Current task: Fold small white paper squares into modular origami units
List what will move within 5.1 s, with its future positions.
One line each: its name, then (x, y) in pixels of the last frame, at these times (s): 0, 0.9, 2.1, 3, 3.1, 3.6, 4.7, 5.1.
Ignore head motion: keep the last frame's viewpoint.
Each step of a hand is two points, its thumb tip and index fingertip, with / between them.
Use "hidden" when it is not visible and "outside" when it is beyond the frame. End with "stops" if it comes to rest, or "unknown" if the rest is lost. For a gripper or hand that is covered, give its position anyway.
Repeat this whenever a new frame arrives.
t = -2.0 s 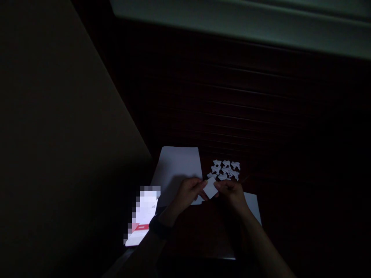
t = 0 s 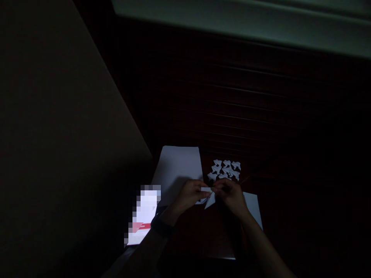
partly folded white origami paper: (209, 195) (211, 188) (213, 193) (208, 190) (208, 190) (207, 191) (208, 191) (211, 192)
left hand: (211, 194)/(210, 189) (211, 188)/(211, 183) (211, 196)/(209, 189) (204, 181)/(204, 180) (204, 180)/(204, 180) (204, 180)/(204, 181) (206, 185)/(206, 181) (210, 189)/(209, 184)
right hand: (214, 188)/(215, 185) (212, 196)/(212, 179) (213, 190)/(213, 194) (217, 194)/(213, 186) (217, 195)/(213, 187) (217, 195)/(213, 188) (214, 193)/(211, 191) (216, 186)/(215, 187)

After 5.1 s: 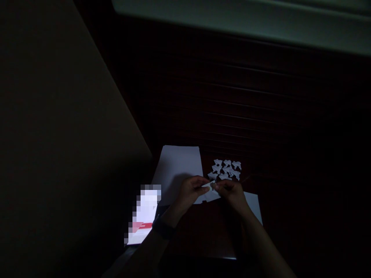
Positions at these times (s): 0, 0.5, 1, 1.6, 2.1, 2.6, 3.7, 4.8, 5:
partly folded white origami paper: (211, 192) (211, 193) (209, 194) (208, 196) (208, 197) (208, 198) (208, 200) (211, 195) (211, 196)
left hand: (210, 189)/(210, 183) (211, 191)/(210, 185) (210, 183)/(213, 184) (207, 187)/(208, 192) (209, 186)/(209, 194) (210, 191)/(210, 196) (210, 190)/(210, 196) (211, 192)/(212, 192) (211, 194)/(213, 194)
right hand: (216, 186)/(215, 187) (216, 184)/(217, 186) (213, 187)/(216, 187) (209, 192)/(214, 192) (212, 196)/(215, 191) (211, 197)/(214, 190) (210, 196)/(210, 188) (215, 189)/(214, 190) (214, 190)/(215, 192)

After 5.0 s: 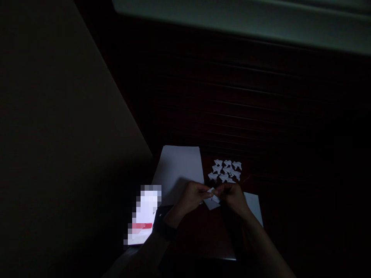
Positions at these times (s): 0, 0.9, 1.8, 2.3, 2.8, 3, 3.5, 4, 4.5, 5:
partly folded white origami paper: (212, 197) (210, 194) (210, 198) (209, 203) (209, 204) (210, 208) (209, 208) (208, 193) (211, 189) (211, 191)
left hand: (212, 195)/(214, 194) (213, 198)/(214, 196) (214, 195)/(213, 192) (210, 193)/(209, 199) (211, 197)/(211, 198) (209, 199)/(211, 199) (205, 200)/(214, 199) (206, 183)/(205, 189) stops
right hand: (215, 191)/(216, 193) (216, 190)/(217, 194) (213, 193)/(213, 195) (210, 198)/(211, 191) (212, 204)/(209, 191) (212, 205)/(207, 191) (214, 202)/(207, 193) (216, 187)/(216, 175) (211, 191)/(212, 180) (211, 196)/(209, 187)

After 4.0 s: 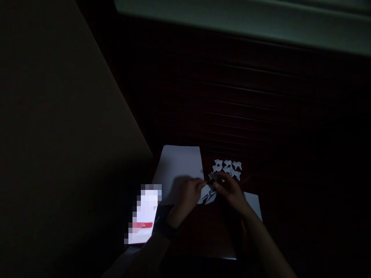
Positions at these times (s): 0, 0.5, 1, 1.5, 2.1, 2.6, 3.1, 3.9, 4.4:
right hand: (216, 187)/(216, 175) (210, 191)/(212, 179) (211, 196)/(209, 187) (211, 192)/(209, 188) (209, 199)/(208, 189) (211, 198)/(208, 188) (209, 196)/(207, 189) (210, 199)/(208, 193) (211, 196)/(210, 194)

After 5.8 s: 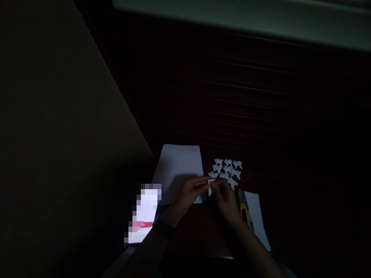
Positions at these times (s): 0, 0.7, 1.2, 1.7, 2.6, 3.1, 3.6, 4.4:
left hand: (209, 186)/(211, 178) (207, 185)/(208, 177) (209, 187)/(209, 178) (210, 188)/(210, 179) (203, 177)/(203, 176) (205, 178)/(205, 177) (207, 181)/(208, 179) (210, 183)/(213, 187)
right hand: (215, 185)/(213, 186) (212, 188)/(212, 180) (215, 185)/(214, 187) (215, 185)/(214, 189) (215, 187)/(226, 171) (212, 187)/(213, 182) (213, 184)/(211, 184) (213, 186)/(212, 186)

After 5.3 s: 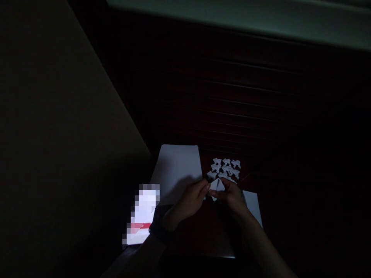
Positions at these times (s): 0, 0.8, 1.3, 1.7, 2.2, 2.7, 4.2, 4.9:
partly folded white origami paper: (217, 188) (217, 189) (216, 190) (218, 189) (214, 195) (214, 189) (211, 193) (210, 193)
right hand: (213, 191)/(213, 185) (213, 193)/(214, 180) (214, 194)/(214, 180) (215, 191)/(218, 176) (218, 187)/(215, 180) (216, 185)/(216, 180) (216, 186)/(216, 189) (214, 186)/(214, 189)

